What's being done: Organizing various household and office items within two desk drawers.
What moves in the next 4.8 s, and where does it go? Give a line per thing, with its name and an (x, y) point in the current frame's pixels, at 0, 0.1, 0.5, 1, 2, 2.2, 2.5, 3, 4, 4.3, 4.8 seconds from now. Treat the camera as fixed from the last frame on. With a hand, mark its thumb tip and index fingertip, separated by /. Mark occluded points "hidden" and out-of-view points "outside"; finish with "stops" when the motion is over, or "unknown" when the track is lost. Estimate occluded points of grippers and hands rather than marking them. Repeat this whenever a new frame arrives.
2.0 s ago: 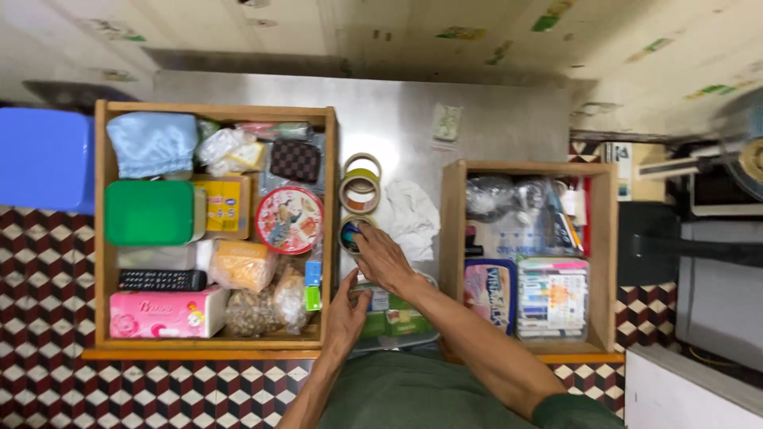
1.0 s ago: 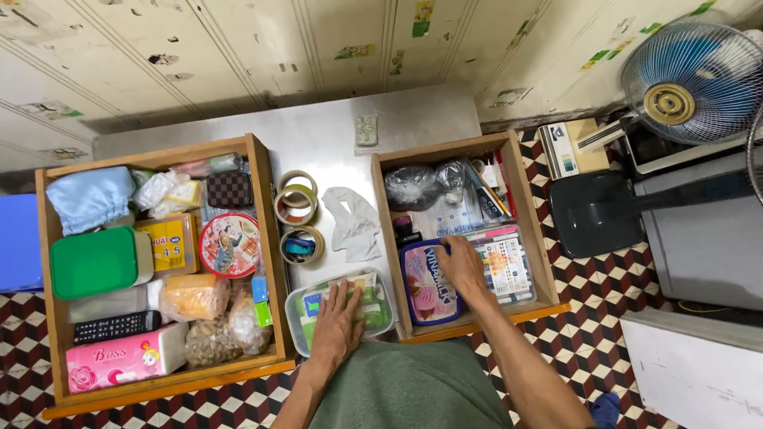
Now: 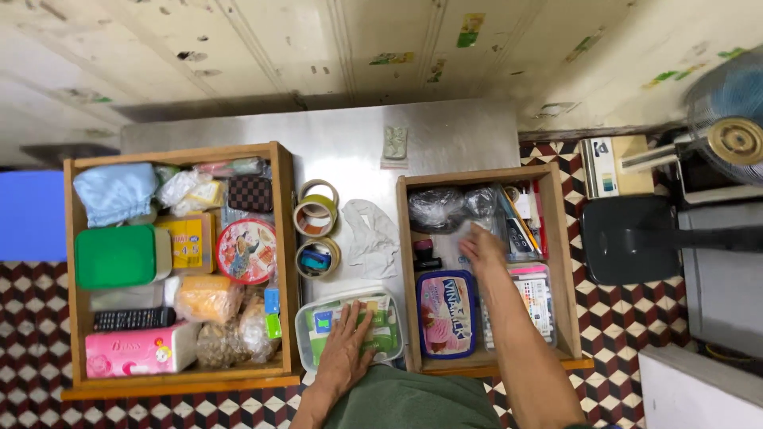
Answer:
small grey plastic-wrapped bundle: (479, 204) (479, 204) (478, 208) (330, 317) (229, 166) (226, 172) (247, 162) (249, 163) (251, 172) stops
black and pink stamp: (426, 255) (426, 255) (426, 255) (426, 255) (426, 255) (426, 255) (426, 255) (426, 255) (426, 255) (426, 255) (425, 239)
left hand: (372, 350)/(370, 310) (372, 350)/(370, 311) (370, 357)/(367, 314) (301, 323)/(326, 292) (225, 179)/(216, 175) (227, 185)/(220, 161) (257, 181)/(260, 162) (256, 197)/(250, 166) (367, 321)/(375, 287) (374, 328)/(372, 295) (377, 314)/(360, 287)
right hand: (471, 226)/(471, 227) (476, 221)/(480, 232) (469, 217)/(472, 214) (360, 329)/(346, 309) (238, 181)/(260, 160) (237, 196)/(233, 172) (235, 203)/(246, 174) (252, 218)/(260, 191) (448, 281)/(450, 266) (419, 251)/(434, 239) (414, 240)/(430, 233)

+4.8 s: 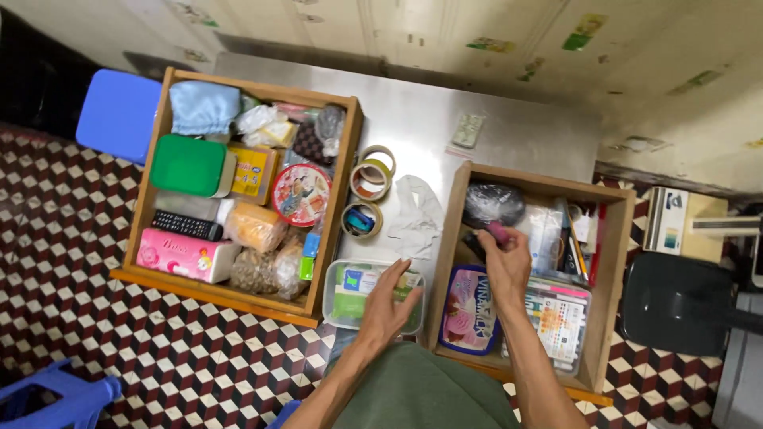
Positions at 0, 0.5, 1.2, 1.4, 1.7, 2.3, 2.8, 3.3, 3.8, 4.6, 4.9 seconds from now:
black and pink stamp: (490, 236) (342, 238) (373, 245) (390, 250) (397, 229) stops
clear plastic stationery tray: (577, 243) (577, 243) (577, 243) (577, 243) (577, 243) (591, 245) (425, 262) (358, 282) (368, 280) stops
blue Vinamilk ice cream tub: (470, 310) (470, 310) (470, 310) (470, 310) (470, 310) (470, 310) (470, 310) (470, 310) (470, 310) (482, 302) (523, 266)
left hand: (421, 293)/(411, 263) (340, 242)/(331, 233) (364, 255)/(377, 232) (378, 255)/(387, 238) (375, 279)/(376, 255) (362, 304)/(356, 279) (324, 284)/(328, 268) (314, 287)/(310, 276) (408, 295)/(413, 274) (374, 288)/(373, 265) (377, 285)/(374, 263)
right hand: (479, 233)/(496, 231) (373, 195)/(377, 188) (443, 253)/(447, 241) (519, 274)/(523, 264) (548, 272)/(555, 279) (577, 279)/(572, 287) (441, 305)/(447, 314) (393, 326)/(389, 318) (533, 322)/(533, 312) (498, 284)/(511, 280) (572, 240)/(580, 253)

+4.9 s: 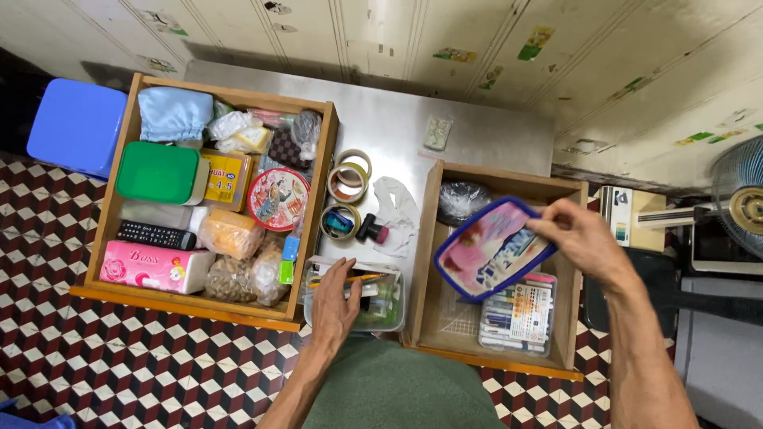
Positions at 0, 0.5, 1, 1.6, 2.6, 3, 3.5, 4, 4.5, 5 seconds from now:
blue Vinamilk ice cream tub: (496, 249) (405, 130) (384, 123) (386, 149) stops
clear case of markers: (517, 313) (517, 313) (517, 313) (517, 313) (528, 313) (519, 288) (397, 148) (390, 111) stops
left hand: (358, 281)/(354, 260) (362, 144)/(365, 129) (354, 139)/(356, 123) (400, 224)/(404, 209) (408, 272)/(412, 252) (414, 268)/(413, 254) (368, 147)/(364, 156) (365, 131)/(343, 132) (385, 214)/(377, 199) (363, 260)/(356, 239)
right hand: (537, 222)/(545, 234) (444, 136)/(449, 144) (416, 135)/(420, 138) (516, 265)/(520, 255) (499, 298)/(501, 272) (542, 247)/(537, 244) (425, 157)/(443, 146) (418, 142)/(433, 127) (521, 251)/(525, 243) (518, 297)/(526, 272)

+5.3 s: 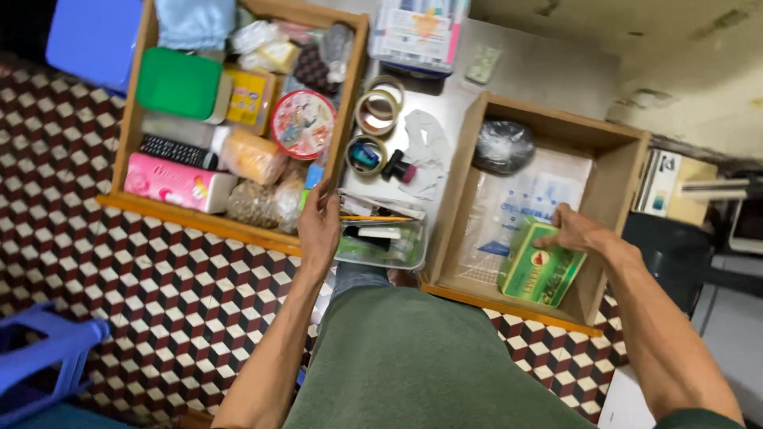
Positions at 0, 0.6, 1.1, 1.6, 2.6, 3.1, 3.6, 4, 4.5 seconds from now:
clear plastic stationery tray: (378, 222) (371, 229) (332, 210) (344, 210) (511, 274) (540, 240) (544, 239) (558, 244) (557, 245)
green Liver tin box: (542, 262) (537, 227) (517, 224) (382, 237) (381, 249) stops
left hand: (336, 198)/(327, 179) (326, 227)/(324, 211) (286, 215)/(289, 200) (297, 224)/(297, 206) (526, 222)/(537, 209) (438, 236)/(440, 209) (429, 240)/(433, 215) (428, 239)/(433, 214) (456, 243)/(462, 224)
right hand: (535, 246)/(556, 227) (572, 220)/(581, 222) (553, 219)/(562, 222) (409, 224)/(421, 227) (555, 277)/(493, 264) (528, 244)/(574, 237) (524, 248)/(584, 238) (543, 256)/(601, 249) (542, 260)/(598, 251)

